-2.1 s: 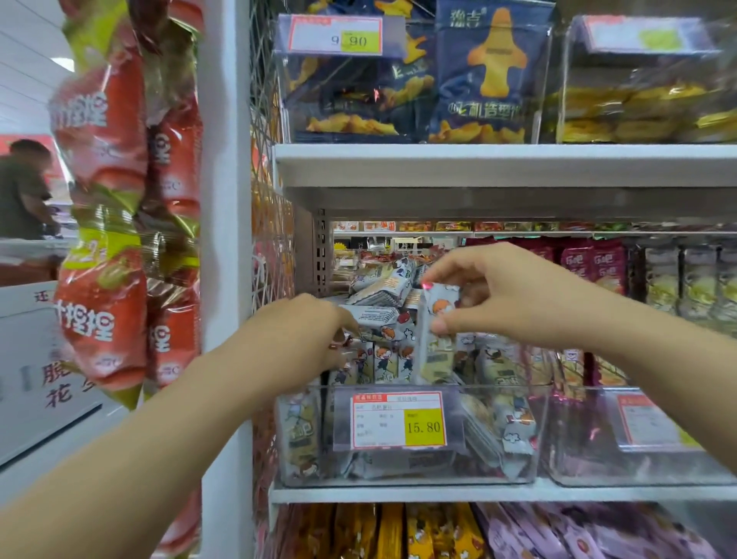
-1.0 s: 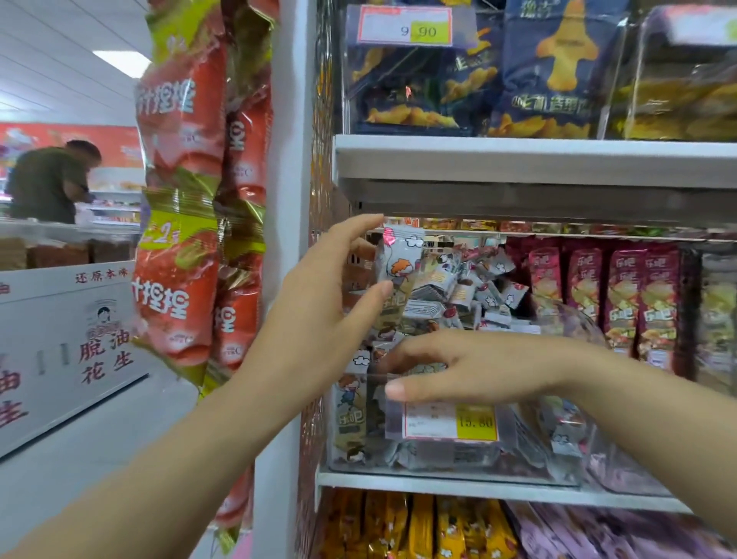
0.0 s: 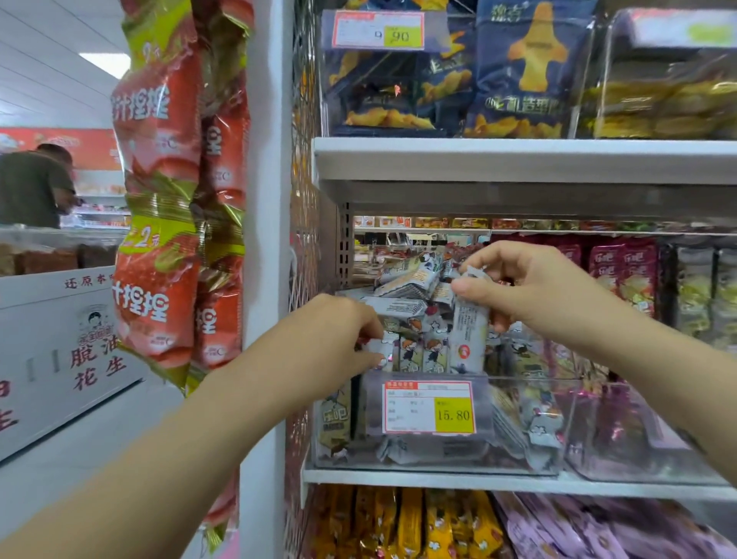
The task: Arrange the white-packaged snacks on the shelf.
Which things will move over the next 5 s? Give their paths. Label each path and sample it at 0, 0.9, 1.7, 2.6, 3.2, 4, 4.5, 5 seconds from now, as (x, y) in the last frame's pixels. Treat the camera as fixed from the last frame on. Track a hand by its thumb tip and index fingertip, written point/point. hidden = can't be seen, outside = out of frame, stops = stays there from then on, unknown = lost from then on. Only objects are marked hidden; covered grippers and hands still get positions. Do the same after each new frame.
white cartoon snack packet: (469, 323) (431, 291) (420, 301) (382, 340) (367, 404) (366, 415) stops
white cartoon snack packet: hidden hidden hidden hidden hidden hidden (476, 330) (437, 346)
left hand: (380, 348)/(387, 326) (365, 343)/(380, 348) (338, 364)/(363, 346) (297, 360)/(343, 324) (370, 358)/(364, 370) (368, 361)/(363, 371) (395, 333)/(396, 322) (394, 335)/(396, 335)
right hand: (450, 282)/(454, 276) (433, 266)/(441, 263) (416, 321)/(414, 255) (373, 355)/(373, 322) (393, 366)/(387, 378) (400, 412)/(379, 375) (474, 318)/(444, 279) (450, 347)/(436, 315)

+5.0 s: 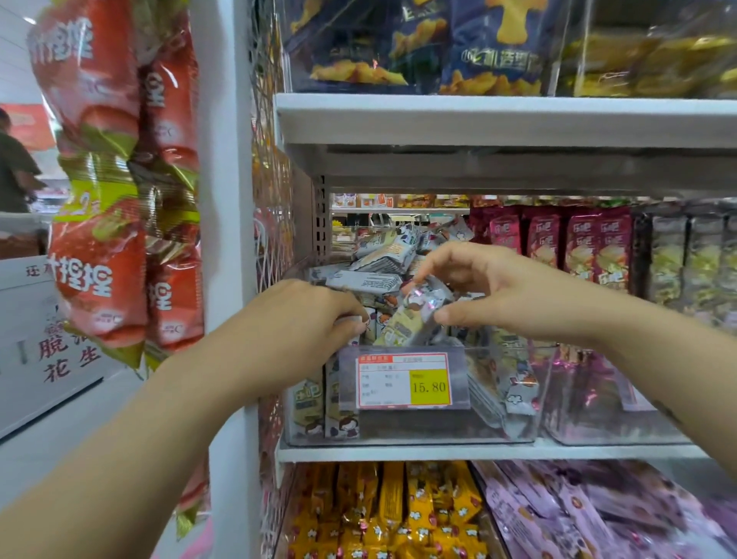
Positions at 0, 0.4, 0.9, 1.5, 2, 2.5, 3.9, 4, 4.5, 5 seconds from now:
white cartoon snack packet: (412, 317) (438, 280) (404, 307) (374, 339) hidden hidden hidden hidden hidden hidden
white cartoon snack packet: hidden hidden (512, 362) (513, 349) (436, 294) (395, 298) (371, 334) (372, 335) (372, 336) hidden
white cartoon snack packet: hidden hidden hidden hidden (464, 416) (464, 416) (467, 289) (469, 296) (443, 253) (404, 296)
left hand: (368, 309)/(372, 309) (376, 301)/(389, 270) (391, 292)/(392, 261) (376, 319)/(389, 288) (387, 321)/(387, 311) (375, 281)/(396, 252) (390, 320)/(397, 279) (391, 320)/(398, 279) (390, 318)/(393, 278) (379, 317)/(383, 266)
right hand: (425, 318)/(411, 285) (461, 292)/(478, 264) (477, 294)/(463, 277) (476, 342)/(491, 300) (456, 299)/(479, 278) (397, 327)/(409, 318) (500, 316)/(478, 281) (495, 338)/(477, 301) (468, 295)/(466, 252) (384, 320)/(389, 290)

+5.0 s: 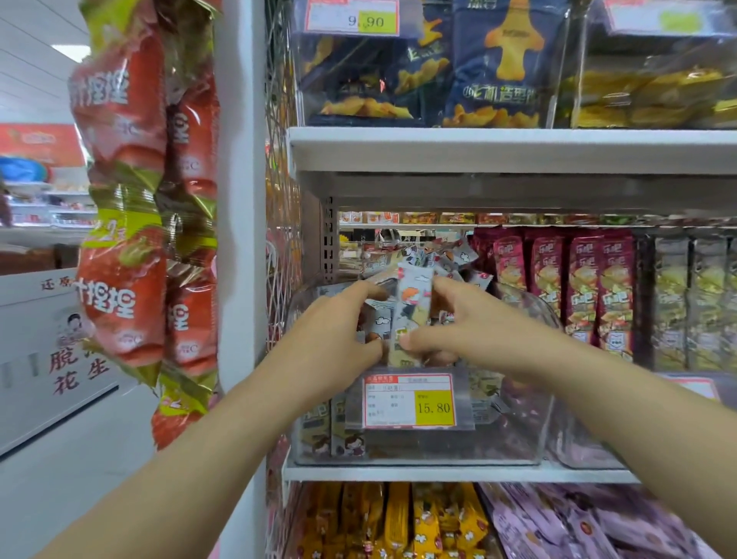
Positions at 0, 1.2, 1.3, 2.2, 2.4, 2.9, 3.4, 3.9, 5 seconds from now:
white cartoon snack packet: (481, 408) (481, 408) (481, 411) (468, 324) (471, 332) (448, 307) (419, 313) (419, 395) (418, 400)
white cartoon snack packet: hidden (397, 273) (397, 273) (397, 273) (397, 273) (397, 273) (399, 272) (400, 272) (457, 254)
left hand: (385, 337)/(389, 287) (405, 338)/(416, 339) (404, 337)/(416, 338) (406, 339)/(419, 336) (404, 338)/(416, 332) (402, 338)/(416, 322) (416, 307)/(415, 248) (423, 351)/(428, 340) (421, 348)/(425, 338)
right hand: (390, 340)/(395, 311) (452, 399)/(429, 380) (455, 405)/(433, 382) (491, 342)/(458, 321) (487, 344)/(448, 324) (454, 284)/(446, 273) (438, 344)/(421, 312) (414, 282)/(401, 244) (479, 215)/(482, 222)

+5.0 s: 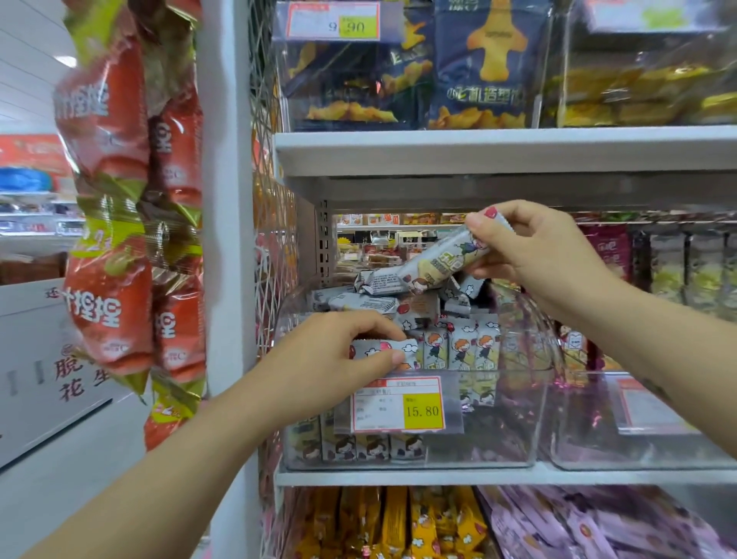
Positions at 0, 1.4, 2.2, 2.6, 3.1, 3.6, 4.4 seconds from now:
white cartoon snack packet: (443, 256) (413, 338) hidden hidden hidden hidden hidden
white cartoon snack packet: (397, 280) (397, 280) (414, 311) (401, 338) hidden hidden hidden
white cartoon snack packet: hidden hidden (389, 293) (389, 293) (391, 296) (422, 320) (424, 349)
left hand: (409, 351)/(414, 341) (403, 348)/(412, 338) (399, 348)/(408, 339) (394, 347)/(414, 326) (391, 347)/(405, 330) (398, 345)/(418, 323) (403, 345)/(415, 335)
right hand: (466, 216)/(469, 223) (413, 313)/(409, 307) (420, 273)/(421, 276) (414, 328)/(402, 329) (398, 282)/(403, 269) (429, 345)/(420, 306) (442, 348)/(432, 345)

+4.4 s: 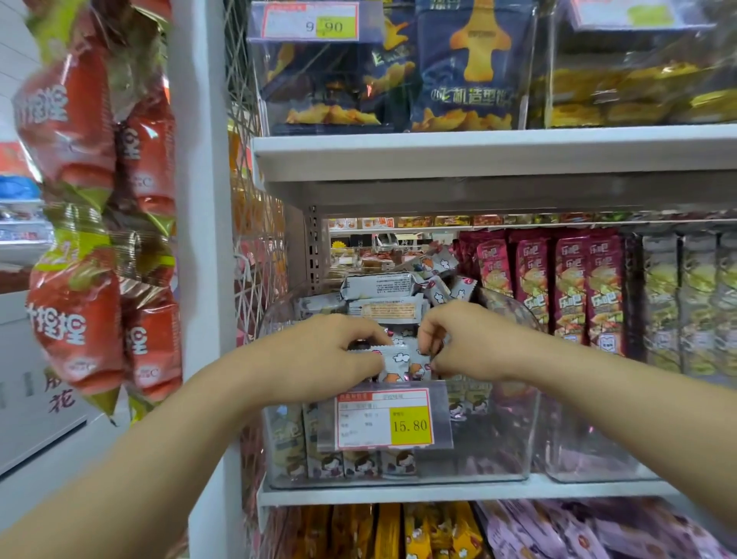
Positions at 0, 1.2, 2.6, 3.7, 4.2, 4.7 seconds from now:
white cartoon snack packet: hidden (408, 258) (480, 308) (432, 419) stops
white cartoon snack packet: (378, 286) (383, 285) (420, 315) hidden hidden hidden
white cartoon snack packet: (388, 310) (388, 310) (388, 310) (388, 310) (391, 310) (383, 287)
left hand: (391, 355)/(404, 344) (377, 288)/(382, 259) (422, 308)/(429, 297) (374, 323)/(390, 314) (378, 306)/(385, 268) (387, 294)/(380, 285)
right hand: (433, 357)/(422, 354) (424, 258)/(420, 248) (463, 316)/(473, 250) (405, 309)/(394, 287) (421, 279)/(405, 275) (411, 320)/(396, 297)

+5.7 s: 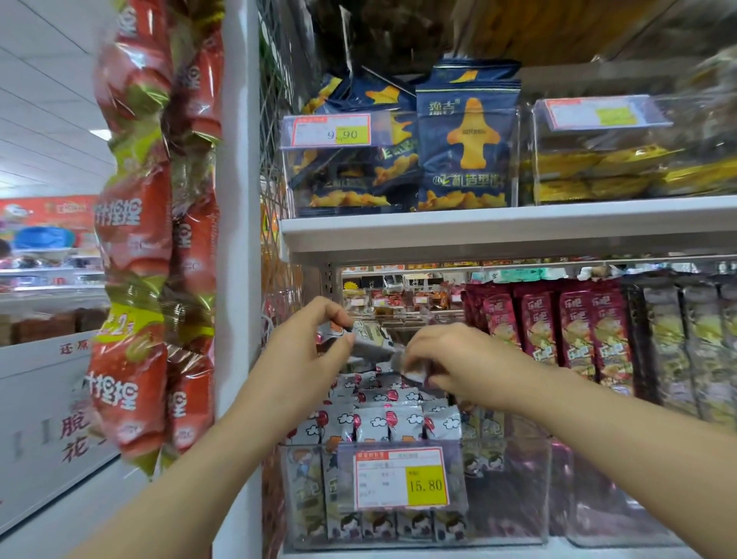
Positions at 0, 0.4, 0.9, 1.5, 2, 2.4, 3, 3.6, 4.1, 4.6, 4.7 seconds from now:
white cartoon snack packet: (363, 348) (383, 315) (467, 386) hidden hidden hidden hidden hidden hidden hidden hidden
white cartoon snack packet: (412, 369) (470, 323) (500, 437) (484, 469) stops
white cartoon snack packet: hidden hidden hidden (441, 356) (433, 353) (467, 335) (463, 377) hidden hidden hidden hidden
left hand: (355, 330)/(353, 327) (385, 318)/(375, 272) (478, 394)/(479, 369) (490, 416)/(476, 427) (487, 409)/(474, 426) (486, 411)/(471, 419) (482, 413)/(470, 412) (481, 407)/(467, 395) (486, 403)/(472, 392) (466, 348)/(456, 321) (477, 355)/(454, 330)
right hand: (419, 375)/(392, 364) (466, 293)/(467, 301) (470, 393)/(496, 385) (484, 348)/(466, 341) (433, 365)/(420, 346) (490, 332)/(479, 316) (451, 379)/(451, 358) (470, 342)/(462, 318) (464, 368)/(449, 341) (480, 328)/(461, 325) (488, 324)/(470, 319)

